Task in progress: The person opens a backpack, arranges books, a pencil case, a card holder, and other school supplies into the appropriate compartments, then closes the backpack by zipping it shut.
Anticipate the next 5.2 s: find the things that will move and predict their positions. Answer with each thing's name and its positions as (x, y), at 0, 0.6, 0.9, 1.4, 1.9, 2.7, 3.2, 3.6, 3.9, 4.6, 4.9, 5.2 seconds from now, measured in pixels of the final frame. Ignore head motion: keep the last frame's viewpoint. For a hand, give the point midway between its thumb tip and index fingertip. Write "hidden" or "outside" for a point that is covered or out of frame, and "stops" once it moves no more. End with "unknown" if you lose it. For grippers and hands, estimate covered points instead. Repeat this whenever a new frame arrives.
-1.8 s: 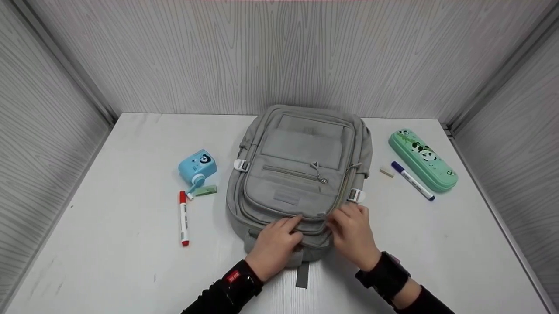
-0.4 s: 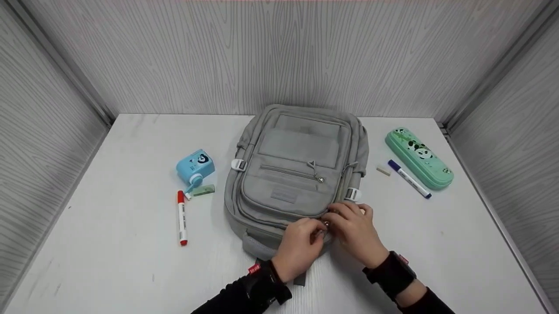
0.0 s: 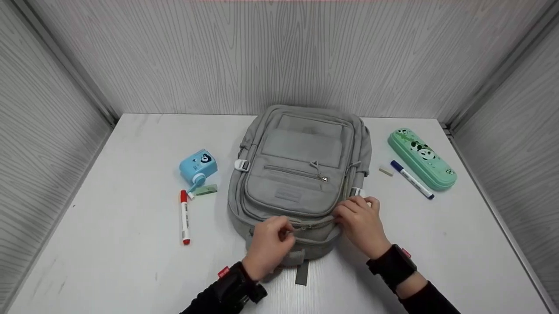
gray backpack: (300, 179) (301, 180) (306, 181) (308, 180) (314, 179) stops
left hand: (286, 231) (235, 212) (237, 212) (266, 222) (306, 241) (261, 202) (246, 169) (239, 168) (200, 164) (189, 172) (190, 171) (191, 167)
right hand: (332, 211) (341, 208) (354, 202) (354, 201) (313, 233) (323, 232) (324, 233) (347, 225) (354, 214) (363, 152) (361, 146) (360, 144)

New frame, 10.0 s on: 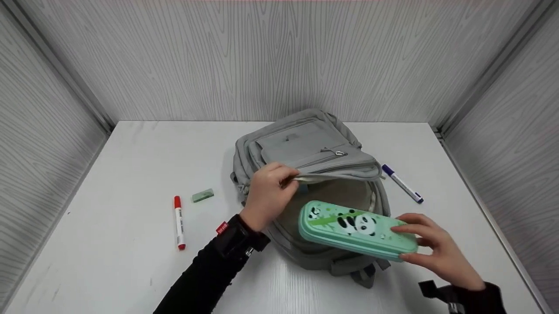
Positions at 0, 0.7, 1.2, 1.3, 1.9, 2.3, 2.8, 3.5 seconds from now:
green panda pencil case: (358, 230) (330, 193) hidden hidden hidden hidden hidden hidden
left hand: (293, 173) (292, 174) (296, 180) (296, 182) (299, 209) (304, 234) (275, 202) (247, 182)
right hand: (391, 236) (342, 193) (336, 176) (335, 180) (350, 204) (345, 217) (338, 223) (337, 220)

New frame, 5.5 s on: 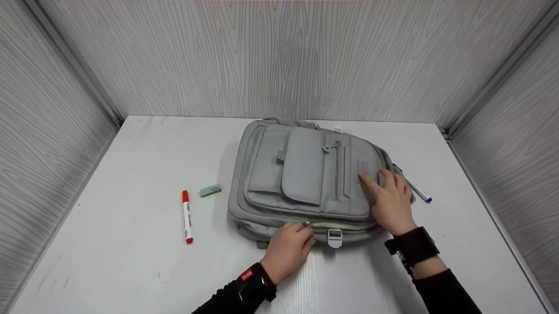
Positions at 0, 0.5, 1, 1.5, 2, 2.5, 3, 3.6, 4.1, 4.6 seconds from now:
left hand: (309, 236) (292, 212) (296, 213) (296, 216) (293, 214) (287, 212) (286, 213) (282, 213) (280, 212) unknown
right hand: (365, 183) (310, 229) (310, 225) (309, 229) (346, 230) (357, 236) (343, 239) (334, 237) (358, 242) unknown

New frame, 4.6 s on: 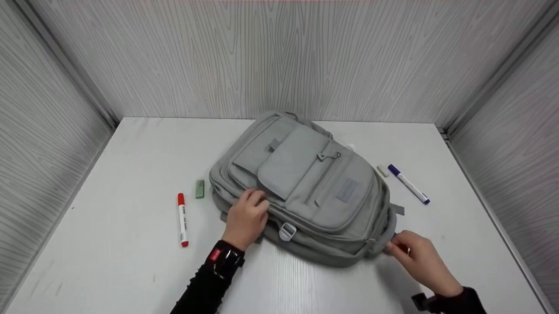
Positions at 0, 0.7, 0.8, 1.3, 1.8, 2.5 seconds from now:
gray backpack: (305, 185) (302, 187) (302, 187) (302, 187) (301, 192) (295, 194)

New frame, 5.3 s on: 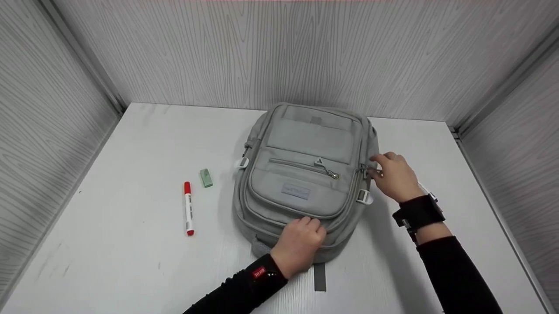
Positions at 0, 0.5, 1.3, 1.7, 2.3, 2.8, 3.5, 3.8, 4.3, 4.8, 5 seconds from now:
left hand: (309, 231) (311, 229) (310, 229) (311, 227) (314, 227) (342, 227) (323, 227) (290, 224) (260, 208) (277, 217) (290, 221)
right hand: (366, 162) (355, 167) (356, 184) (350, 203) (337, 219) (346, 205) (334, 204) (334, 204) (348, 199) (359, 198) (340, 209)

